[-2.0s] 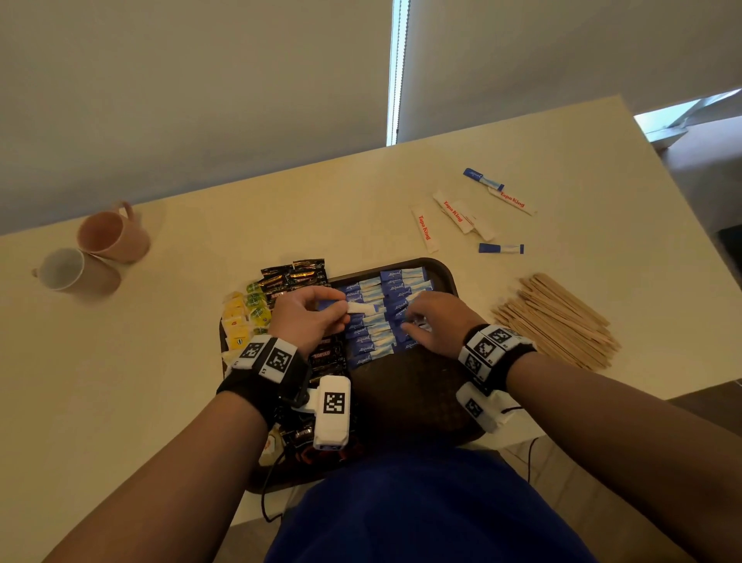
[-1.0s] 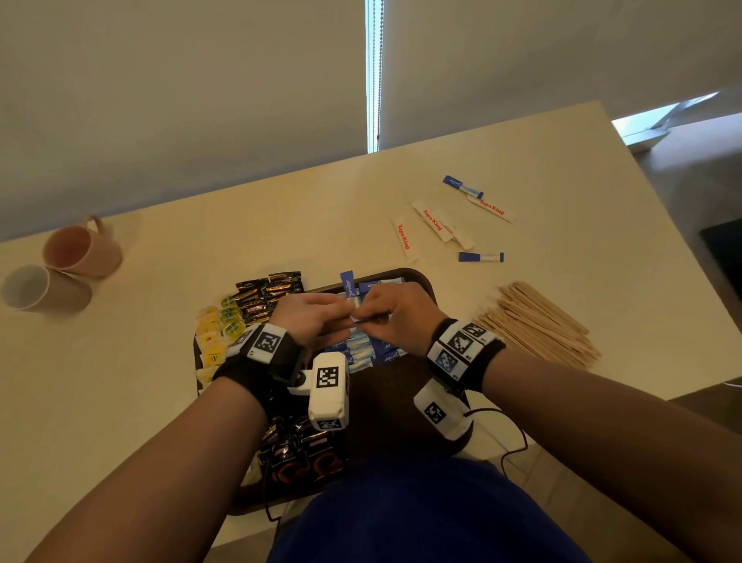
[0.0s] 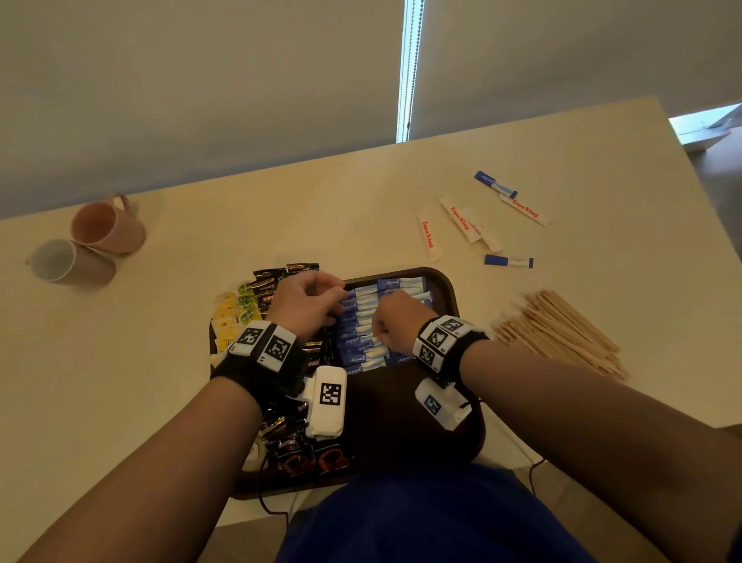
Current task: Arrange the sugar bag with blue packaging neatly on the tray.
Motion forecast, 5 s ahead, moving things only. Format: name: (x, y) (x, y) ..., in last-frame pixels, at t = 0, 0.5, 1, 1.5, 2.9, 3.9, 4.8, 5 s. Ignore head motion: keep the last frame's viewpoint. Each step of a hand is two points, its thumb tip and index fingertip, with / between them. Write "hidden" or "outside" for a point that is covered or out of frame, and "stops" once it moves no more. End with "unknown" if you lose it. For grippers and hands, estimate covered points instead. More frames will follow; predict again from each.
blue sugar sachet: (508, 261) (508, 261) (478, 253) (418, 255) (315, 316) (321, 307) hidden hidden
left hand: (341, 289)/(342, 285) (353, 291)/(357, 287) (368, 284)/(375, 283) (393, 268)/(398, 250) (321, 296)/(327, 285) (340, 301)/(334, 296) (321, 312)/(319, 307) (334, 312)/(334, 306)
right hand: (381, 330)/(377, 336) (464, 260)/(461, 260) (475, 258)/(476, 257) (405, 258)/(405, 257) (361, 316)/(364, 319) (345, 310)/(348, 309) (371, 314)/(378, 319) (422, 258)/(425, 263)

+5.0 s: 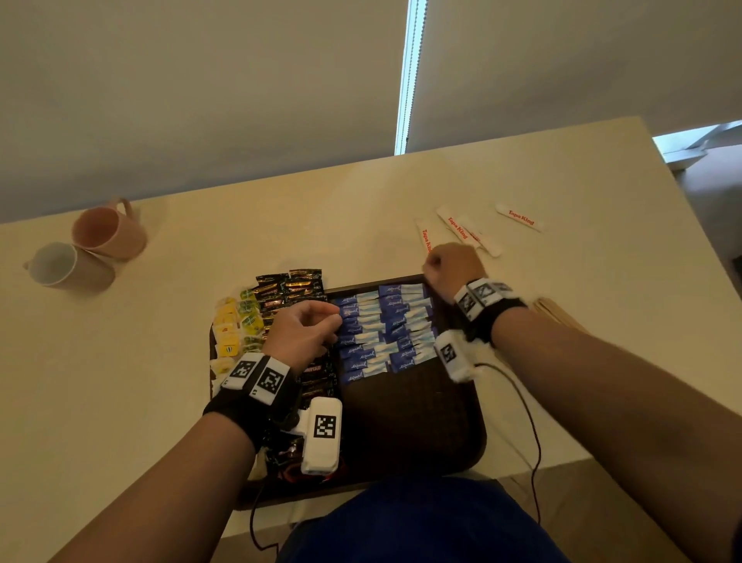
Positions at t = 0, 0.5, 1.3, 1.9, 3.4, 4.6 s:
bunch of white sachets with red print: (466, 230) (464, 227) (449, 273) (432, 307) (439, 315) (441, 317)
white sachet with red print: (425, 238) (425, 238) (425, 238) (425, 238) (425, 238) (431, 281)
left hand: (339, 316)/(339, 310) (366, 303)/(368, 298) (361, 301)/(363, 299) (351, 312)/(355, 309) (356, 307)/(360, 303) (354, 306)/(358, 303)
right hand: (425, 264)/(428, 269) (465, 241)/(496, 217) (451, 279)/(457, 287) (440, 309)/(454, 317) (437, 317)/(448, 314) (432, 288)/(438, 296)

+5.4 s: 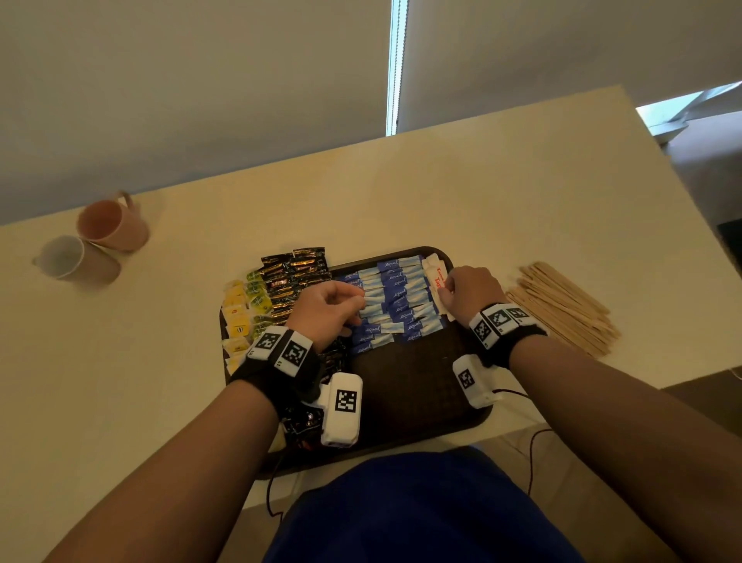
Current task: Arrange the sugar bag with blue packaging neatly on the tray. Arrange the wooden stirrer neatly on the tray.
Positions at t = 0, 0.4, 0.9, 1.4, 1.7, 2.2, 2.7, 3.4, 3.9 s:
large bundle of wooden stirrers: (563, 308) (563, 308) (534, 310) (531, 304) (528, 308) (531, 277) (427, 269) (372, 259) (369, 258)
left hand: (361, 297)/(363, 294) (394, 325)/(396, 321) (436, 322)/(435, 320) (461, 319)/(462, 315) (462, 317)/(464, 312) (466, 308)/(465, 303) (502, 265)/(463, 251) (407, 242)/(401, 243) (388, 234)/(394, 239)
right hand: (441, 288)/(449, 294) (475, 335)/(478, 340) (527, 349)/(583, 275) (532, 322)/(551, 294) (535, 319)/(546, 293) (527, 292)/(550, 275) (435, 305)/(432, 284) (396, 292)/(408, 234) (407, 275)/(407, 232)

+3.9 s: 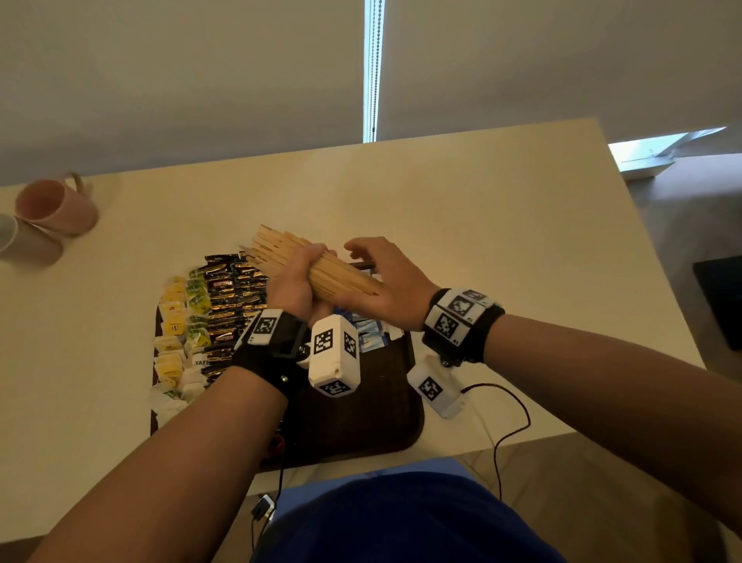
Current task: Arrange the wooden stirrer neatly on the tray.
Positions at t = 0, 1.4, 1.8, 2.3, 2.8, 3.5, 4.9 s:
large bundle of wooden stirrers: (313, 268) (345, 250) (321, 287) (326, 311) (322, 324) (385, 384) (372, 406)
small bunch of wooden stirrers: hidden hidden (487, 332) (485, 331) (480, 332) (482, 325) (380, 344)
left hand: (324, 248)/(329, 254) (383, 247)/(378, 240) (360, 274)/(343, 270) (365, 304)/(344, 286) (354, 320)/(340, 302) (378, 418)/(377, 385) (367, 429)/(366, 373)
right hand: (335, 293)/(347, 247) (374, 273)/(343, 300) (481, 309)/(491, 319) (495, 340)/(498, 333) (494, 338)/(490, 330) (494, 335)/(495, 328) (389, 351)/(391, 340)

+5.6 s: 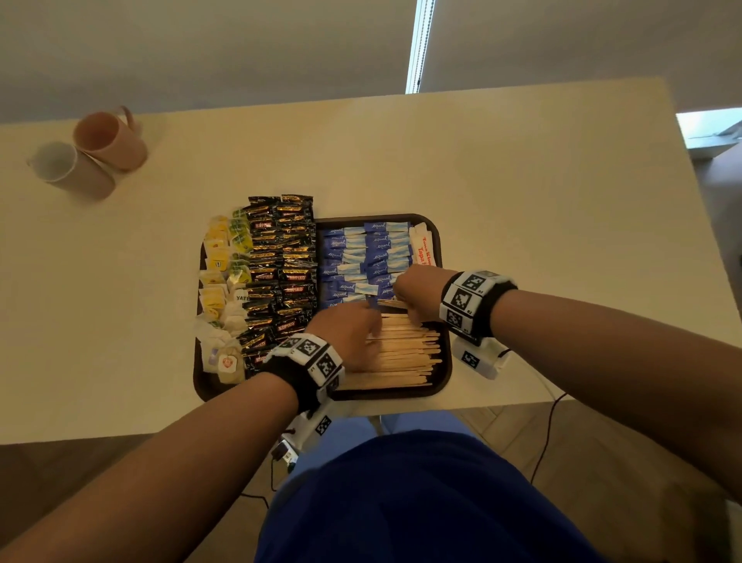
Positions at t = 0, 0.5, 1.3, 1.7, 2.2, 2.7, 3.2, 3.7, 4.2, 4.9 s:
large bundle of wooden stirrers: (388, 351) (377, 351) (372, 352) (370, 353) (372, 348) (369, 349) (374, 347) (371, 348) (374, 345) (380, 343)
left hand: (380, 343)/(379, 335) (338, 317)/(341, 315) (312, 313)/(313, 312) (313, 322)/(315, 322) (313, 325)/(314, 326) (307, 319)/(309, 320) (297, 311)/(298, 312) (221, 290)/(221, 287) (246, 307)/(250, 306) (242, 312)/(245, 313)
right hand: (410, 309)/(413, 302) (379, 326)/(370, 313) (351, 364)/(356, 321) (372, 361)/(369, 330) (380, 343)/(373, 335) (380, 335)/(378, 313) (406, 323)/(409, 310) (403, 325)/(402, 314) (382, 323)/(373, 315) (379, 327)/(370, 321)

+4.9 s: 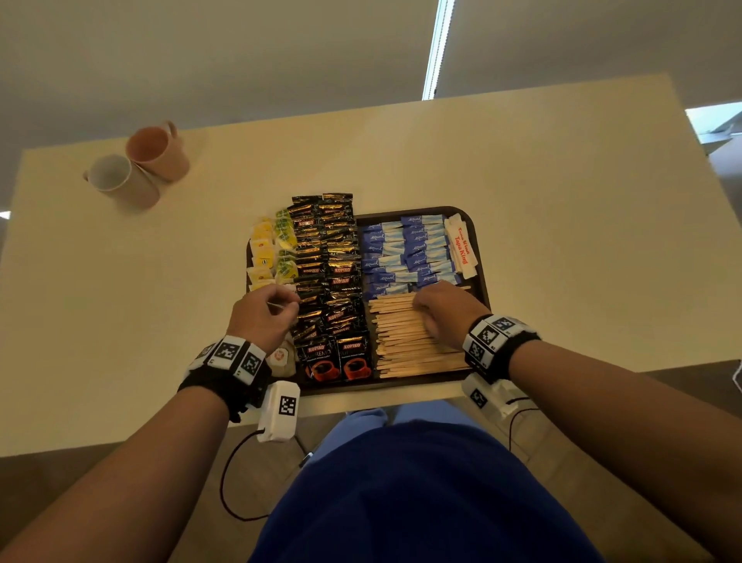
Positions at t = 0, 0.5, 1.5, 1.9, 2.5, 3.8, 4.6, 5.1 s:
large bundle of wooden stirrers: (420, 334) (377, 235) stops
dark brown tray of sachets: (369, 298) (368, 299) (332, 268) (324, 242) (326, 231) (321, 206) stops
left hand: (296, 302)/(300, 302) (245, 295)/(243, 307) (194, 255)/(219, 286) (188, 226)/(213, 253) (191, 223)/(218, 256) (182, 210)/(205, 234) (73, 196)/(73, 176) (94, 184)/(96, 180)
right hand: (426, 312)/(415, 308) (477, 297)/(479, 280) (429, 273)/(442, 249) (413, 251)/(425, 232) (423, 226)/(432, 220) (410, 204)/(414, 198) (185, 120)/(171, 115) (181, 125)/(177, 131)

